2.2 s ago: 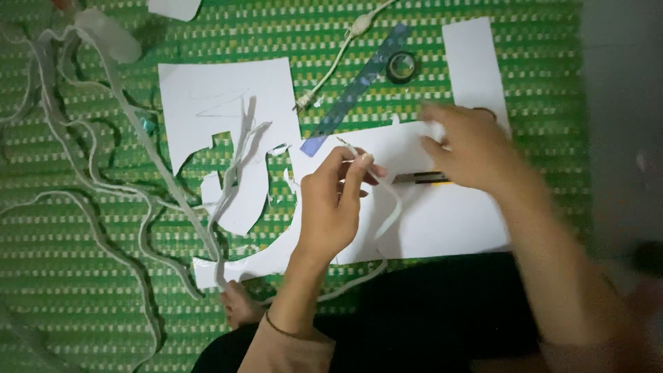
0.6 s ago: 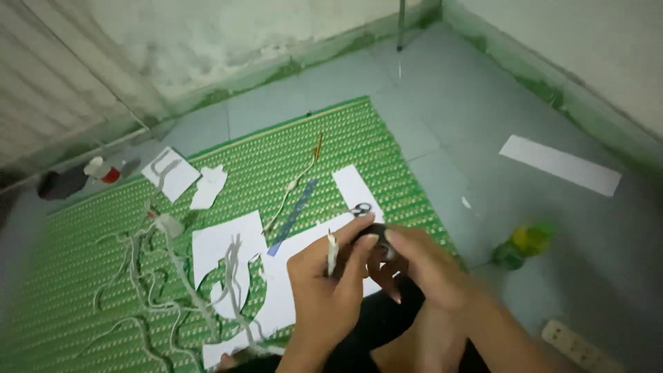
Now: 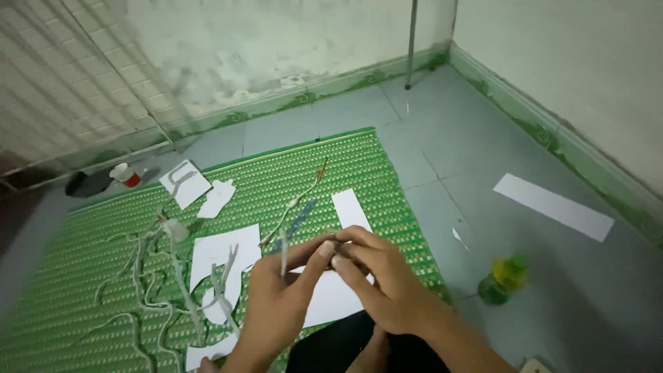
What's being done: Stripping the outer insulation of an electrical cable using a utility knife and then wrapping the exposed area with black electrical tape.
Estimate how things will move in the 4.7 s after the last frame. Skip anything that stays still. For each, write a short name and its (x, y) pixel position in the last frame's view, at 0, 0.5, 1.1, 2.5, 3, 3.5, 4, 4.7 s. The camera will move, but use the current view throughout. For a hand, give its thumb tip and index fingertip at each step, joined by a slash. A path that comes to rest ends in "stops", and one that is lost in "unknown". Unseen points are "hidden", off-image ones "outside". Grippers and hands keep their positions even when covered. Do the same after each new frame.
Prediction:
black electrical tape roll: (338, 249) (343, 251) (359, 273) (345, 278) (335, 281) (336, 291) (330, 285) (331, 285)
white cable with stripped end: (234, 327) (238, 322) (247, 362) (286, 341) (281, 330) (278, 324) (280, 335) (283, 336)
left hand: (326, 257)/(335, 241) (333, 268)/(332, 234) (371, 296)/(363, 254) (340, 274)/(336, 267) (338, 283)/(333, 276) (333, 294)/(337, 293) (326, 289)/(330, 282) (326, 288)/(332, 289)
right hand: (338, 265)/(325, 267) (338, 262)/(347, 275) (373, 289)/(357, 275) (355, 255)/(361, 286) (338, 263)/(329, 287) (341, 280)/(328, 291) (337, 284)/(332, 287) (337, 286)/(334, 284)

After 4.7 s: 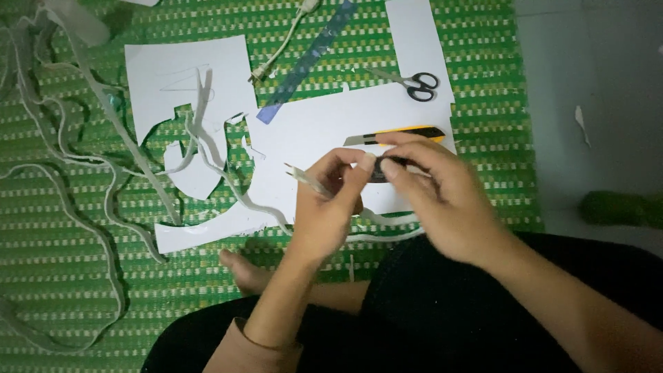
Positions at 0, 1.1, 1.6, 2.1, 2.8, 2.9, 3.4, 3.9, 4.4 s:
black electrical tape roll: (383, 169) (372, 139) (383, 143) (395, 152) (376, 155) (376, 160) (379, 158) (383, 158) (378, 148)
white cable with stripped end: (286, 228) (287, 209) (295, 209) (301, 218) (282, 230) (283, 242) (277, 237) stops
left hand: (366, 166)/(373, 167) (347, 136)/(358, 148) (360, 139)/(368, 151) (373, 145)/(379, 165) (357, 154)/(365, 164) (356, 159)/(366, 170) (352, 158)/(362, 170) (358, 157)/(370, 162) (362, 156)/(363, 135)
right hand: (392, 172)/(380, 162) (444, 225)/(440, 205) (470, 252)/(463, 239) (479, 295)/(467, 286) outside (404, 359)/(459, 347) (382, 173)/(377, 120) (381, 164)/(379, 152) (377, 162)/(377, 152)

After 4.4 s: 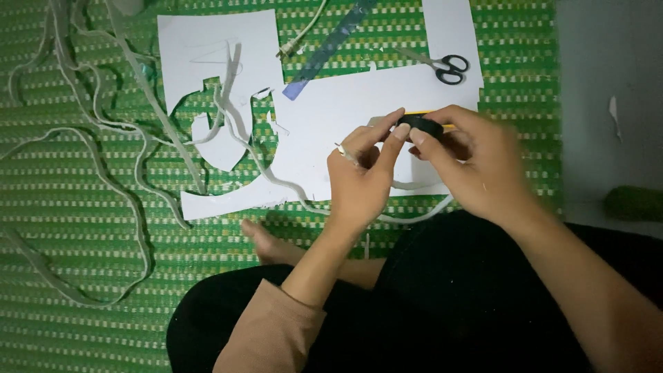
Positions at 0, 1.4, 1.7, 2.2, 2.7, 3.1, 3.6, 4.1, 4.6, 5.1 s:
black electrical tape roll: (420, 127) (416, 129) (417, 127) (427, 129) (443, 110) (613, 98) outside hidden (534, 161) (420, 136)
white cable with stripped end: (317, 211) (320, 209) (318, 211) (322, 212) (353, 243) (315, 262) outside (200, 342) (258, 267) (277, 213)
left hand: (404, 134)/(404, 114) (402, 140)/(402, 137) (399, 140)/(396, 118) (407, 132)/(409, 128) (494, 149)/(480, 140) (482, 125)/(482, 166) unknown
right hand: (417, 141)/(417, 132) (412, 145)/(415, 138) (408, 151)/(420, 140) (410, 146)/(424, 141) (440, 142)/(443, 139) (569, 133)/(593, 122) outside outside (474, 200)/(501, 166) (419, 163)/(439, 125)

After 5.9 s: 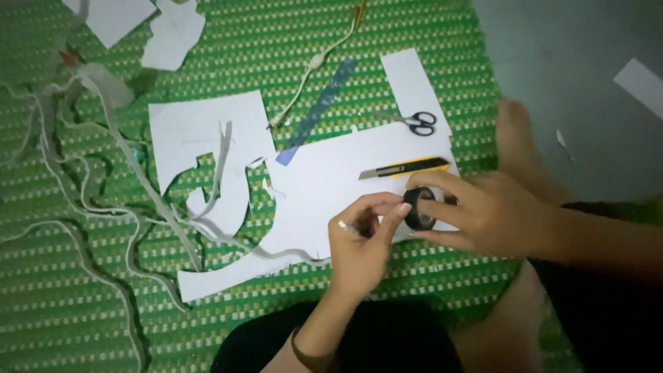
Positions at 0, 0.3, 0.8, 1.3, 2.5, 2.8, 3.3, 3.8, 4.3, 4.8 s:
black electrical tape roll: (420, 208) (417, 209) (423, 211) (426, 209) (429, 214) (430, 219) (430, 210) (429, 219) (427, 223) (424, 211)
white cable with stripped end: (314, 259) (307, 266) (314, 265) (324, 263) (326, 263) (327, 263) (327, 263) (324, 266) stops
left hand: (404, 212)/(402, 204) (402, 214)/(401, 205) (405, 212)/(403, 213) (410, 214)/(409, 204) (412, 216)/(411, 214) (410, 220)/(413, 221) (418, 219)/(413, 204) (408, 216)/(411, 214) (397, 233)/(407, 219) (409, 215)/(408, 199)
right hand: (423, 226)/(421, 205) (425, 233)/(431, 206) (436, 230)/(437, 197) (433, 229)/(439, 200) (438, 229)/(445, 203) (442, 240)/(441, 223) (441, 228)/(451, 196) (443, 243)/(441, 223) (439, 245)/(441, 227) (428, 232)/(437, 200)

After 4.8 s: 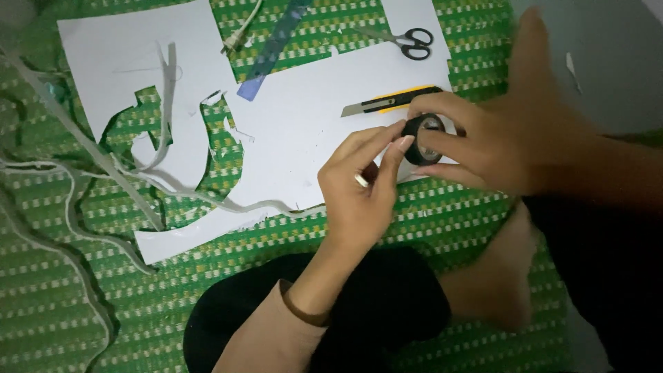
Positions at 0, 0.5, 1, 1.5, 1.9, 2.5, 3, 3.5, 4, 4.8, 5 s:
white cable with stripped end: (298, 213) (302, 214) (303, 213) (304, 213) (308, 212) (307, 217) (305, 216) (301, 218) (303, 218) (311, 220) (310, 220)
left hand: (406, 146)/(405, 126) (405, 145)/(402, 135) (402, 149)/(402, 147) (412, 149)/(410, 138) (416, 149)/(413, 141) (416, 149)/(413, 147) (416, 150)/(412, 147) (416, 150)/(412, 146) (415, 149)/(413, 147) (423, 149)/(414, 139) (422, 150)/(413, 141)
right hand: (423, 165)/(437, 126) (429, 157)/(441, 124) (429, 168)/(435, 122) (427, 162)/(437, 126) (435, 170)/(431, 145) (435, 170)/(431, 122) (438, 170)/(429, 148) (442, 168)/(445, 111) (441, 173)/(428, 149) (476, 179)/(431, 78) (440, 171)/(438, 144)

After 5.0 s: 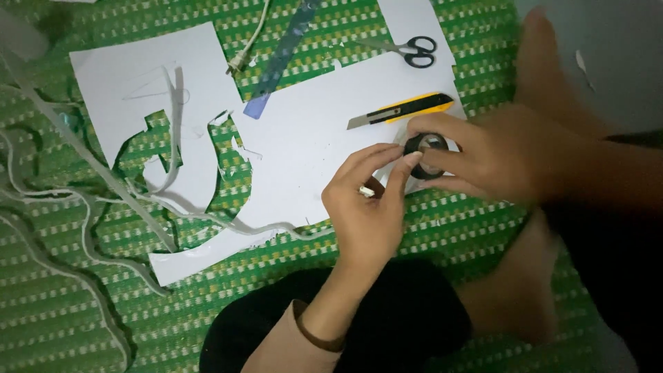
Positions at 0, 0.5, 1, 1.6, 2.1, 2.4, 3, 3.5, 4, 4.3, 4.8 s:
black electrical tape roll: (426, 156) (426, 156) (426, 158) (427, 166) (425, 150) (427, 150) (425, 154) (423, 145) (425, 142) (427, 145) (426, 148)
white cable with stripped end: (306, 236) (308, 237) (308, 237) (310, 235) (309, 239) (309, 249) stops
left hand: (412, 162)/(403, 153) (411, 158)/(405, 152) (405, 159)/(404, 157) (401, 166)/(407, 162) (420, 164)/(409, 137) (419, 164)/(408, 143) (412, 161)/(404, 156) (434, 180)/(427, 182) (418, 165)/(395, 128) (419, 165)/(408, 136) (416, 166)/(407, 142)
right hand: (435, 180)/(430, 153) (441, 178)/(434, 157) (439, 181)/(440, 163) (439, 190)/(435, 168) (441, 173)/(432, 153) (437, 171)/(431, 153) (438, 176)/(434, 161) (447, 168)/(433, 154) (436, 170)/(436, 148) (441, 169)/(434, 150) (437, 174)/(433, 154)

